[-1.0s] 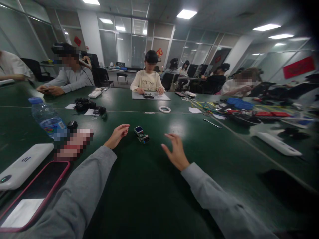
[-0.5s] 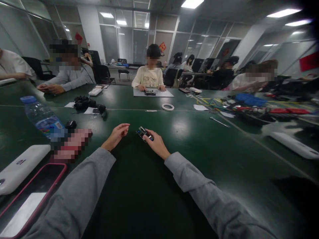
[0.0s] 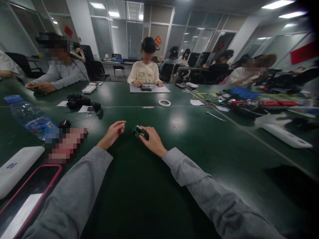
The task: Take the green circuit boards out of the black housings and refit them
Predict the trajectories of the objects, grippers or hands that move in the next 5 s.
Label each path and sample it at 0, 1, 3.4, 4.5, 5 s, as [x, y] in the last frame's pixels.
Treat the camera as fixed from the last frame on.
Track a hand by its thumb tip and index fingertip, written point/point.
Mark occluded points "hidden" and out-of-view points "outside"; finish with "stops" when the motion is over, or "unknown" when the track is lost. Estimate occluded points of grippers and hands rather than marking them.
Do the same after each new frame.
green circuit board with small screen: [141, 132] [140, 132] [219, 135] [140, 132] [140, 132]
black plastic housing: hidden hidden [220, 134] [140, 133] [140, 134]
left hand: [125, 125]/[126, 122] [124, 125]/[125, 122] [125, 126]/[126, 124] [127, 125]/[127, 123] [134, 130]/[134, 126]
right hand: [141, 137]/[140, 126] [140, 136]/[141, 126] [208, 135]/[215, 128] [142, 140]/[144, 129] [142, 141]/[142, 129]

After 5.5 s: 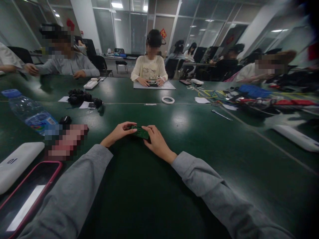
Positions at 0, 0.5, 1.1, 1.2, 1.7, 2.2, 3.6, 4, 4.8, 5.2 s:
green circuit board with small screen: [140, 133] [141, 132] hidden hidden hidden [139, 126] [141, 129] [138, 129] stops
black plastic housing: [140, 132] [141, 130] [141, 131] [143, 130] [142, 131] [141, 129] [155, 122] stops
right hand: [145, 140]/[142, 127] [148, 132]/[149, 125] [147, 136]/[148, 126] [148, 136]/[148, 127] [145, 138]/[148, 127] [145, 137]/[148, 125] [146, 136]/[146, 128] [144, 139]/[146, 133] [147, 135]/[147, 131] [158, 130]/[157, 121]

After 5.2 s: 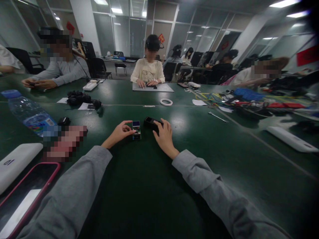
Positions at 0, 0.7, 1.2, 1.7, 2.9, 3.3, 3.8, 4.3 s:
green circuit board with small screen: [137, 129] [135, 129] [135, 128] [133, 127] [130, 125] [126, 122] [127, 122] [136, 124]
black plastic housing: [153, 124] [152, 126] [152, 126] [153, 126] [153, 126] [153, 126] [151, 126] [147, 128]
left hand: [135, 132]/[132, 122] [133, 130]/[132, 123] [133, 129]/[132, 122] [131, 128]/[130, 122] [133, 130]/[130, 121] [124, 122]/[122, 120] [131, 129]/[125, 119] [140, 134]/[137, 122]
right hand: [156, 131]/[155, 122] [158, 126]/[157, 124] [154, 128]/[157, 123] [159, 124]/[158, 126] [158, 125]/[158, 125] [158, 125]/[158, 125] [152, 131]/[155, 121] [147, 137]/[149, 122]

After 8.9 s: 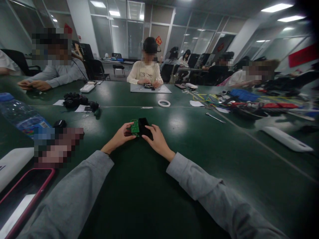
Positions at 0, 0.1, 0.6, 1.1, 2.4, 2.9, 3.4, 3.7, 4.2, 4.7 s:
left hand: [135, 137]/[134, 123] [135, 137]/[134, 123] [136, 138]/[134, 123] [136, 135]/[133, 124] [128, 130]/[127, 122] [134, 136]/[129, 121] [133, 133]/[126, 119] [123, 130]/[121, 118] [122, 127]/[121, 119] [122, 124]/[121, 119]
right hand: [144, 136]/[147, 126] [144, 136]/[146, 130] [145, 136]/[148, 135] [146, 135]/[148, 133] [151, 133]/[150, 128] [151, 133]/[152, 128] [151, 133]/[151, 128] [146, 136]/[147, 133] stops

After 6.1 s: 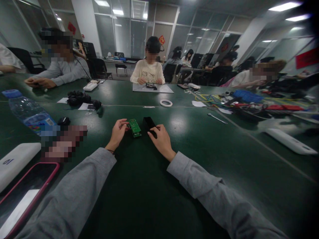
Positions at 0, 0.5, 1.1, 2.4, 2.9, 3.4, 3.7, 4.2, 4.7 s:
black plastic housing: [150, 125] [148, 125] [142, 127] [143, 125] [143, 126] [144, 126] [144, 126] [143, 126] [146, 124]
left hand: [126, 125]/[126, 120] [127, 126]/[127, 120] [129, 128]/[129, 121] [130, 129]/[132, 121] [130, 129]/[131, 121] [130, 129]/[131, 121] [131, 127]/[131, 121] [133, 127]/[131, 121] [133, 126]/[131, 121]
right hand: [150, 133]/[151, 130] [149, 133]/[150, 130] [145, 138]/[144, 131] [146, 136]/[144, 131] [146, 136]/[145, 132] [147, 136]/[146, 131] [147, 136]/[146, 131] [147, 135]/[146, 131] [150, 134]/[149, 131]

